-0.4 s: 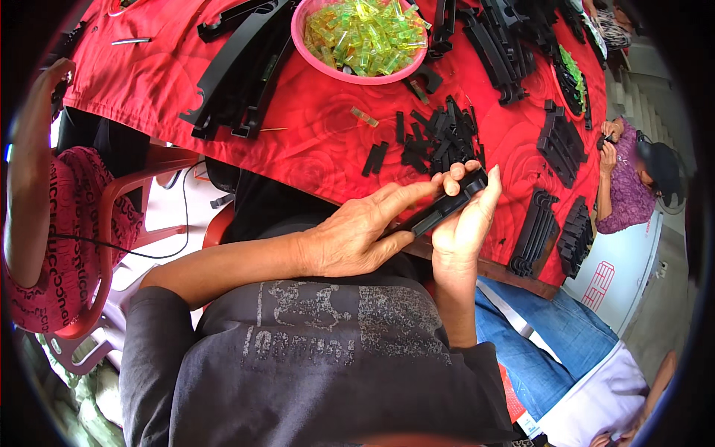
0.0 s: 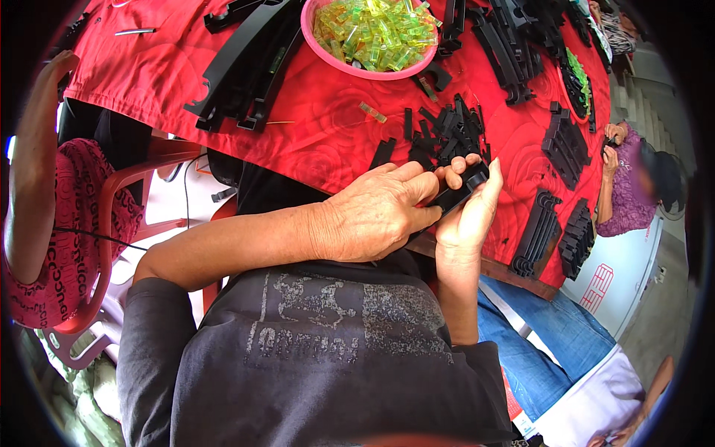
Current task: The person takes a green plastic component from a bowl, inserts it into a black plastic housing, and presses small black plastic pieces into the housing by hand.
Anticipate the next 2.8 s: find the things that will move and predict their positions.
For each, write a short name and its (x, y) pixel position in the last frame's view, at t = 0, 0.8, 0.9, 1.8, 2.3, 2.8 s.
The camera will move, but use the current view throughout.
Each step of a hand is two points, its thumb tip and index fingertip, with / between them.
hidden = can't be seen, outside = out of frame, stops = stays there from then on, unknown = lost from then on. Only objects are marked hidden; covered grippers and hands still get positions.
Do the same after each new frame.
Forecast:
long black plastic housing: (447, 199) (437, 199) (436, 200) (442, 212) (439, 255) (438, 257)
left hand: (404, 234)/(437, 213) (392, 247)/(397, 234) (389, 247)/(405, 232) (398, 266)/(418, 228) (393, 270)/(422, 249) (388, 269)/(420, 247)
right hand: (500, 161)/(473, 162) (483, 158)/(457, 162) (483, 158)/(457, 162) (510, 170)/(485, 169) (470, 238)/(459, 220) (459, 264)/(442, 246)

